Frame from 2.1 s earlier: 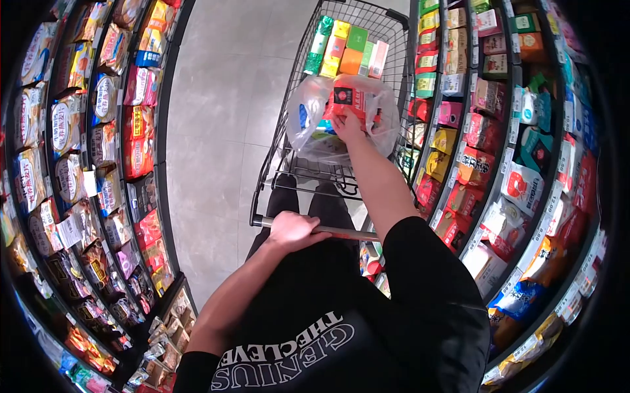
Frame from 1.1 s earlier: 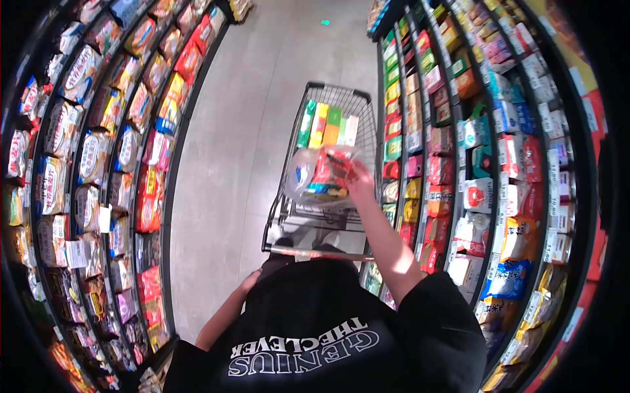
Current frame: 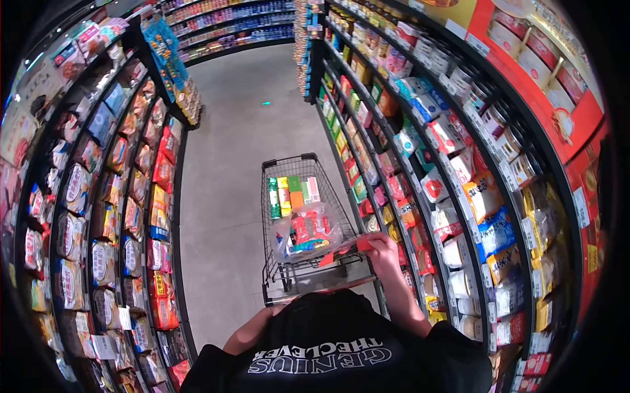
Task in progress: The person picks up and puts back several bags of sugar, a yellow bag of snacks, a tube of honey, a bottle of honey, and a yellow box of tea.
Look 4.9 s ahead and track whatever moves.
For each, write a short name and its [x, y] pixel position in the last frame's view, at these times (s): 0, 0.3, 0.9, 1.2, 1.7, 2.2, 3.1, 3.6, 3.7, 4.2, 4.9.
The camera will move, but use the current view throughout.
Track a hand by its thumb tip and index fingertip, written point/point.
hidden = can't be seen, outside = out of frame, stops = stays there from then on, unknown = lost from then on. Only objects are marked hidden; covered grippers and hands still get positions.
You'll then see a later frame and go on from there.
black wire shopping cart: [303, 226] [303, 226] [303, 226] [303, 226] [303, 226] [321, 232] [320, 228] [317, 227] [315, 227] [301, 221] [286, 205]
red brown sugar pouch with black label: [345, 252] [348, 252] [330, 263] [334, 237] [373, 251] [412, 243] [413, 239] [415, 236] stops
left hand: [286, 306]/[287, 313] [289, 309]/[291, 314] [323, 268]/[325, 238] [331, 257]/[330, 251] [364, 265]/[364, 260] [335, 285]/[325, 279] [335, 290]/[328, 286] [336, 288]/[328, 284] [335, 287]/[327, 283] [327, 284]/[315, 280] [303, 263]/[301, 256]
right hand: [370, 242]/[367, 237] [376, 239]/[374, 235] [376, 243]/[373, 238] [392, 234]/[391, 221] [385, 264]/[379, 260] [414, 248]/[417, 243] [415, 235]/[420, 240] [424, 232]/[419, 241] [417, 236]/[412, 240] [367, 250]/[366, 245] [323, 248]/[328, 254]

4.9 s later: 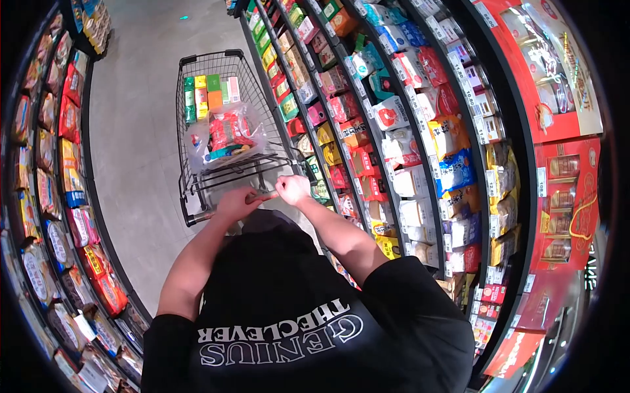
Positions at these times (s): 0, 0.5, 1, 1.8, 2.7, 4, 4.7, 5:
black wire shopping cart: [226, 133] [216, 112] [212, 84] [208, 69] [206, 63] stops
red patterned brown sugar bag: [229, 129] [229, 129] [229, 129] [215, 73] [217, 33] [280, 76] [340, 98] [337, 99]
left hand: [261, 203]/[255, 195] [211, 183]/[206, 180] [205, 143]/[200, 142] [210, 108]/[206, 103] [209, 97]/[202, 97] [236, 101]/[237, 98] [198, 149]/[189, 157] [196, 156]/[188, 167]
right hand: [278, 181]/[282, 187] [264, 151]/[268, 155] [241, 93]/[240, 96] [216, 76]/[214, 86] [220, 41]/[216, 45] [287, 90]/[285, 89] [333, 105]/[335, 111] [340, 105]/[347, 111]

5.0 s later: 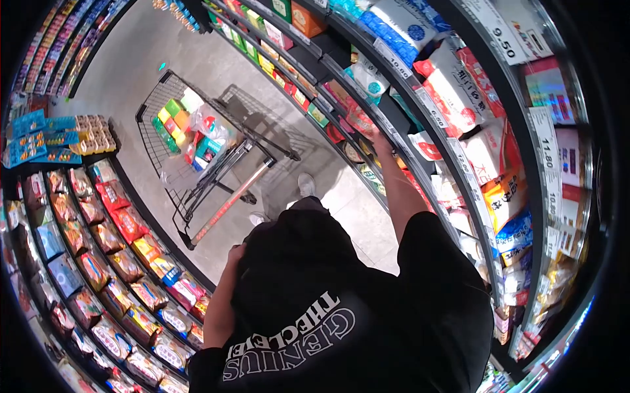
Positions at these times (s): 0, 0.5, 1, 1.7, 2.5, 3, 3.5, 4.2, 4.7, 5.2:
black wire shopping cart: [200, 145] [200, 145] [200, 145] [200, 145] [200, 145] [200, 145] [200, 145] [196, 138] [187, 118] [178, 98]
left hand: [244, 241]/[243, 246] [252, 243]/[251, 247] [249, 238]/[250, 244] [238, 241]/[239, 246] [237, 279]/[242, 282] [224, 277]/[231, 281] [217, 266]/[225, 270] [183, 220]/[186, 222] [167, 196]/[165, 197] [151, 169]/[148, 165]
right hand: [368, 124]/[380, 121] [384, 122]/[392, 122] [386, 126]/[390, 125] unknown

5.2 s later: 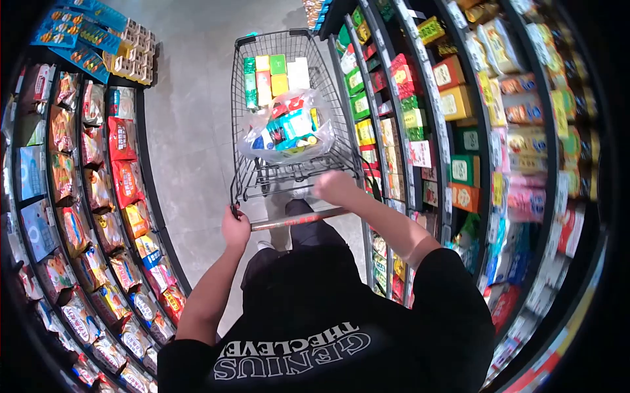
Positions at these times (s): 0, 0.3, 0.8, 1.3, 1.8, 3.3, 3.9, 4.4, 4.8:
red and white granulated sugar bag: [277, 123] [274, 134] [286, 125] [325, 133] [322, 194] [478, 291] [480, 303] [483, 315] [483, 315]
left hand: [240, 214]/[237, 207] [242, 214]/[238, 205] [241, 217]/[237, 208] [241, 211]/[224, 196] [296, 292]/[304, 266] [485, 311]/[493, 306] [478, 306]/[488, 304] [352, 237]/[355, 223] [288, 239]/[285, 218]
right hand: [313, 190]/[322, 186] [274, 120]/[274, 124] [273, 117]/[272, 118] [351, 153]/[340, 143] [373, 319]/[372, 294] [477, 326]/[476, 326] [474, 328]/[483, 328] [415, 322]/[420, 320] [332, 289]/[334, 281]

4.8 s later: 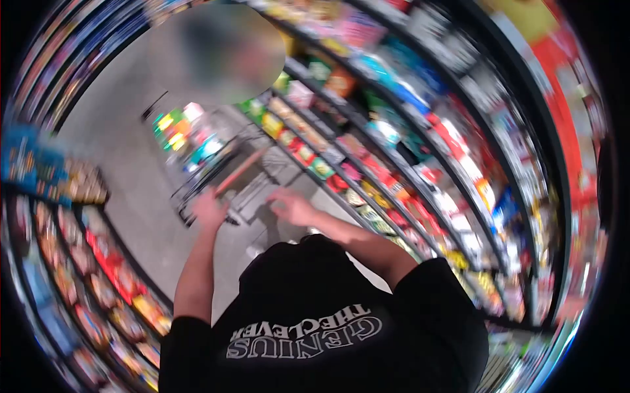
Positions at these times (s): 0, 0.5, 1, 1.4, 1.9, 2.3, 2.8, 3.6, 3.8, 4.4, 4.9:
black wire shopping cart: [197, 152] [205, 168] [199, 167] [197, 167] [197, 166] [199, 163] [192, 161] stops
teal white sugar pouch: [205, 150] [205, 150] [208, 163] [218, 169] [211, 168] [197, 163] [259, 159] [358, 170] [392, 188] [412, 166] [413, 155]
left hand: [227, 204]/[214, 187] [223, 227]/[218, 226] [222, 219]/[214, 227] [216, 214]/[208, 224] [213, 214]/[203, 224] [213, 217]/[207, 228] [179, 185]/[220, 171] [344, 194]/[345, 186] [378, 196]/[379, 196] [410, 166]/[413, 162] [406, 140]/[404, 139]
right hand: [275, 209]/[269, 200] [247, 200]/[246, 190] [200, 174]/[200, 173] [204, 165]/[205, 163] [208, 162]/[209, 162] [182, 149]/[179, 147] [242, 143]/[221, 148] [382, 196]/[394, 176] [412, 201]/[417, 188] [426, 174]/[424, 176] [427, 160]/[427, 158]

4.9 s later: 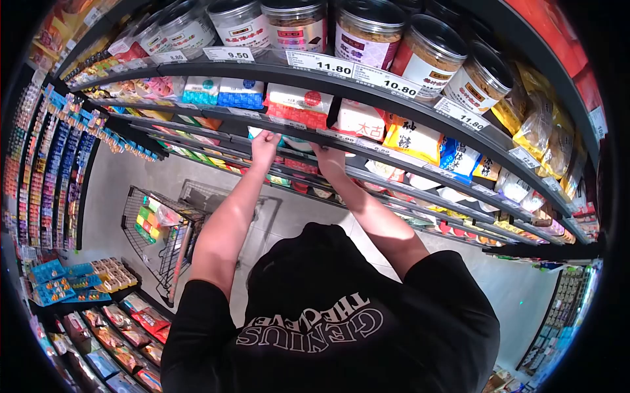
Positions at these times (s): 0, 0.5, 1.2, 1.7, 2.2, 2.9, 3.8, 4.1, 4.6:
black wire shopping cart: [160, 231] [160, 231] [167, 235] [167, 244] [179, 249] [192, 256] [194, 259] [196, 258] [195, 253]
white pouch with red logo: [176, 221] [176, 221] [176, 221] [176, 221] [176, 221] [176, 221] [198, 235] [201, 232] [182, 253]
left hand: [280, 133]/[278, 134] [257, 172]/[258, 168] [183, 273]/[172, 270] [185, 288]/[178, 284] [192, 297]/[201, 305] [208, 304]/[214, 310] [216, 303]/[219, 309] [218, 302]/[221, 308] [220, 303]/[227, 309]
right hand: [311, 142]/[317, 137] [320, 150]/[322, 147] [257, 241]/[256, 237] [190, 273]/[183, 267] [200, 269]/[200, 267] [195, 259]/[195, 257] [184, 240]/[183, 238] [187, 239]/[188, 237] [162, 257]/[161, 257]

